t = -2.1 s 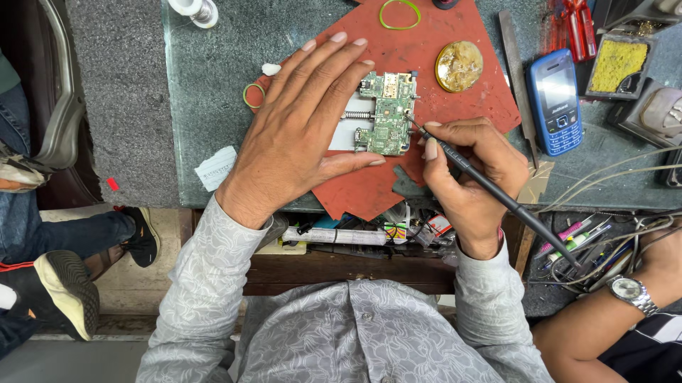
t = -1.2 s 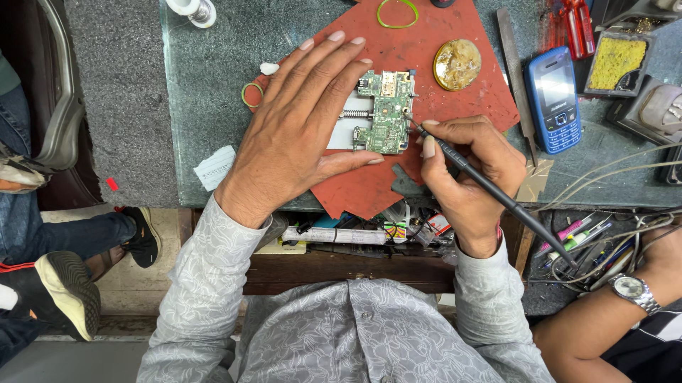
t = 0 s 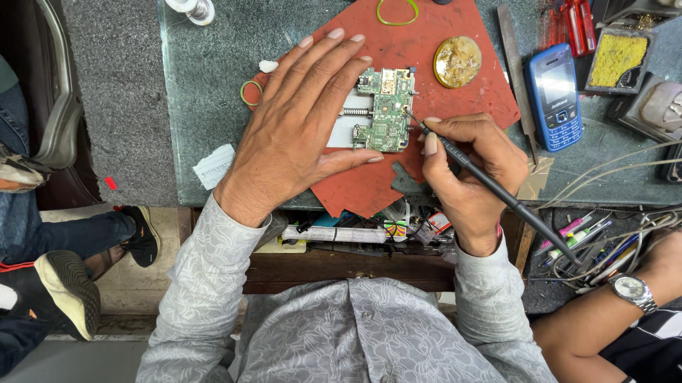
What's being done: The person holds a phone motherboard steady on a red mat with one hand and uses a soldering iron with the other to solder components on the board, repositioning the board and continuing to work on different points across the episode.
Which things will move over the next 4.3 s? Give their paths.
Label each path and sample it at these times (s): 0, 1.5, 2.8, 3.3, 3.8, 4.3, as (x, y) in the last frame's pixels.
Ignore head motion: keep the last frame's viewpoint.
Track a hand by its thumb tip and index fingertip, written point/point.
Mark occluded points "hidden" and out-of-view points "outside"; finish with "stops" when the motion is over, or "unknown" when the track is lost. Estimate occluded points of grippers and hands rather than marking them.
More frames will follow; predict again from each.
black corded soldering iron: (486, 180) (489, 188) (498, 179) (473, 213) (461, 211) (449, 211)
left hand: (379, 163)/(364, 56) (380, 170)/(366, 65) (395, 164)/(374, 82) (383, 170)/(374, 84) stops
right hand: (432, 138)/(438, 128) (436, 145)/(440, 139) (460, 125)/(467, 117) (436, 165)/(438, 154) (424, 169)/(431, 155) (414, 167)/(421, 156)

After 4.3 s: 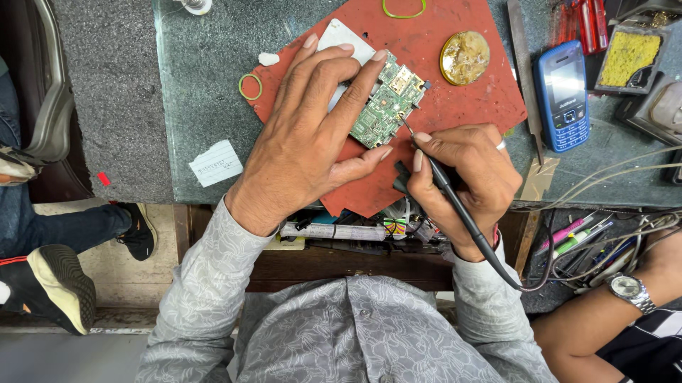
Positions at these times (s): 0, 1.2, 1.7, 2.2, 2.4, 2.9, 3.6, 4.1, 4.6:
left hand: (382, 152)/(382, 57) (387, 155)/(386, 63) (386, 159)/(386, 69) (385, 159)/(388, 71) stops
right hand: (417, 153)/(426, 140) (420, 157)/(428, 147) stops

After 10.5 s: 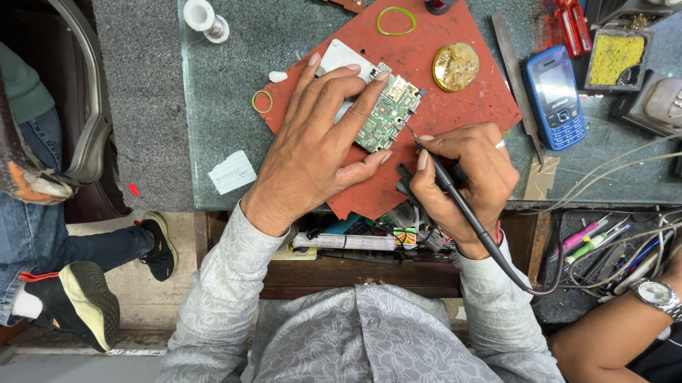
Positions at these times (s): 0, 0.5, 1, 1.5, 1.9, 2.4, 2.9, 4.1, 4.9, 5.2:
right hand: (422, 154)/(432, 149) (420, 154)/(428, 147) (415, 155)/(423, 146) stops

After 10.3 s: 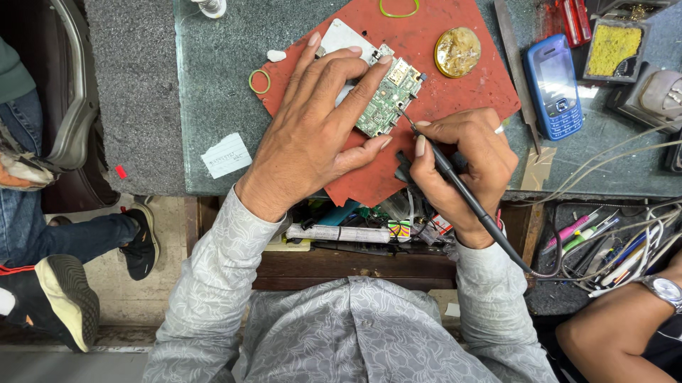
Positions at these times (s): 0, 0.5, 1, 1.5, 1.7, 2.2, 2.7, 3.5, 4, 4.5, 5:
green phone motherboard clamped in metal holder: (374, 87) (373, 87) (374, 87) (374, 87) (374, 87) (371, 98) (370, 99) (368, 102) (372, 101) stops
black corded soldering iron: (461, 187) (460, 186) (460, 185) (460, 185) (460, 186) (471, 183) (473, 183) (491, 166) (502, 162) (491, 174) (485, 165)
right hand: (421, 142)/(428, 134) (419, 139)/(426, 131) (418, 137)/(427, 129) (418, 137)/(426, 129) (419, 137)/(428, 129) (437, 127)/(444, 118) (430, 132)/(439, 124) (438, 129)/(451, 116) (455, 110)/(457, 113) (437, 127)/(444, 113) (436, 126)/(440, 112)

